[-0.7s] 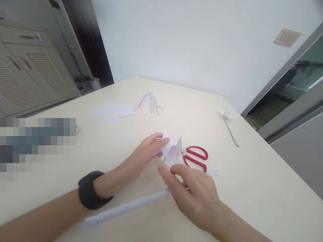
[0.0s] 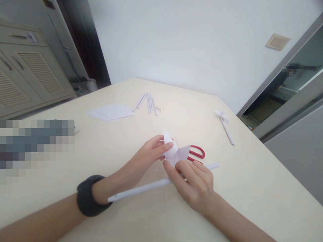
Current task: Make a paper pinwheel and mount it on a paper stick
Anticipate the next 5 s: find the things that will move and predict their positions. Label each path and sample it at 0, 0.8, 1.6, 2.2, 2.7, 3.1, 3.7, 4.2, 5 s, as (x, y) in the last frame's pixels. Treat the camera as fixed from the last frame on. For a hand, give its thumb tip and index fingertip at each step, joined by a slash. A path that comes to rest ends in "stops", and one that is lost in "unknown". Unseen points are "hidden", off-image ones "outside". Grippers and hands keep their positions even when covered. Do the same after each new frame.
white paper pinwheel head: (174, 153) (177, 152) (181, 150) (181, 147) (181, 149) (171, 140) (160, 126) (161, 128) (163, 129)
long rolled white paper stick: (167, 182) (178, 190) (179, 182) (180, 179) (179, 177) (178, 154) (193, 139) (188, 142) (187, 143)
left hand: (174, 144)/(177, 146) (176, 144)/(178, 146) (176, 145)/(176, 142) (180, 151)/(177, 137) (182, 156)/(177, 140) (171, 144)/(169, 133) (158, 126)/(160, 115) (160, 127)/(161, 114) (161, 128)/(161, 115)
right hand: (174, 168)/(167, 164) (179, 169)/(173, 164) (183, 162)/(178, 157) (185, 157)/(183, 161) (185, 159)/(181, 161) (184, 159)/(183, 151) (194, 147)/(195, 149) (190, 151)/(190, 151) (190, 151)/(190, 150)

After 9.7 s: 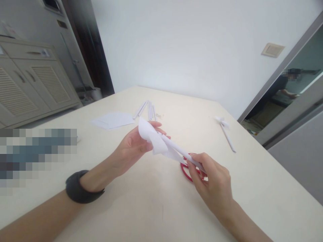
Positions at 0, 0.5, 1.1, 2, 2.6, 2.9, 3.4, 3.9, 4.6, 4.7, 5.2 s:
white paper pinwheel head: (156, 141) (154, 142) (161, 142) (161, 142) (162, 139) (162, 140) (163, 141) (161, 140) (152, 133) stops
long rolled white paper stick: (186, 155) (185, 156) (185, 158) (185, 160) (184, 159) (183, 159) (183, 160) (182, 160) (179, 151) stops
left hand: (156, 144)/(161, 126) (152, 145)/(158, 136) (156, 148)/(162, 135) (159, 143)/(163, 131) (160, 140)/(165, 128) (160, 140)/(167, 131) (161, 141)/(169, 133) (161, 140)/(167, 133) (153, 133)/(157, 129) stops
right hand: (192, 164)/(190, 163) (190, 166)/(190, 166) (190, 166)/(188, 168) (186, 167)/(186, 168) (186, 166)/(185, 168) (186, 166)/(184, 167) (185, 164)/(185, 167) (184, 166)/(184, 166) (189, 160)/(187, 162) stops

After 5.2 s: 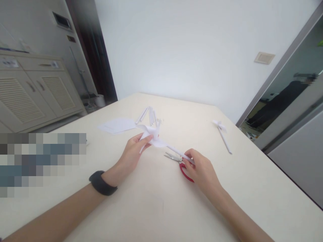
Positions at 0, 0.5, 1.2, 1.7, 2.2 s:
right hand: (188, 160)/(186, 160) (184, 164)/(183, 166) (182, 166)/(181, 168) (184, 166)/(182, 168) (184, 165)/(182, 166)

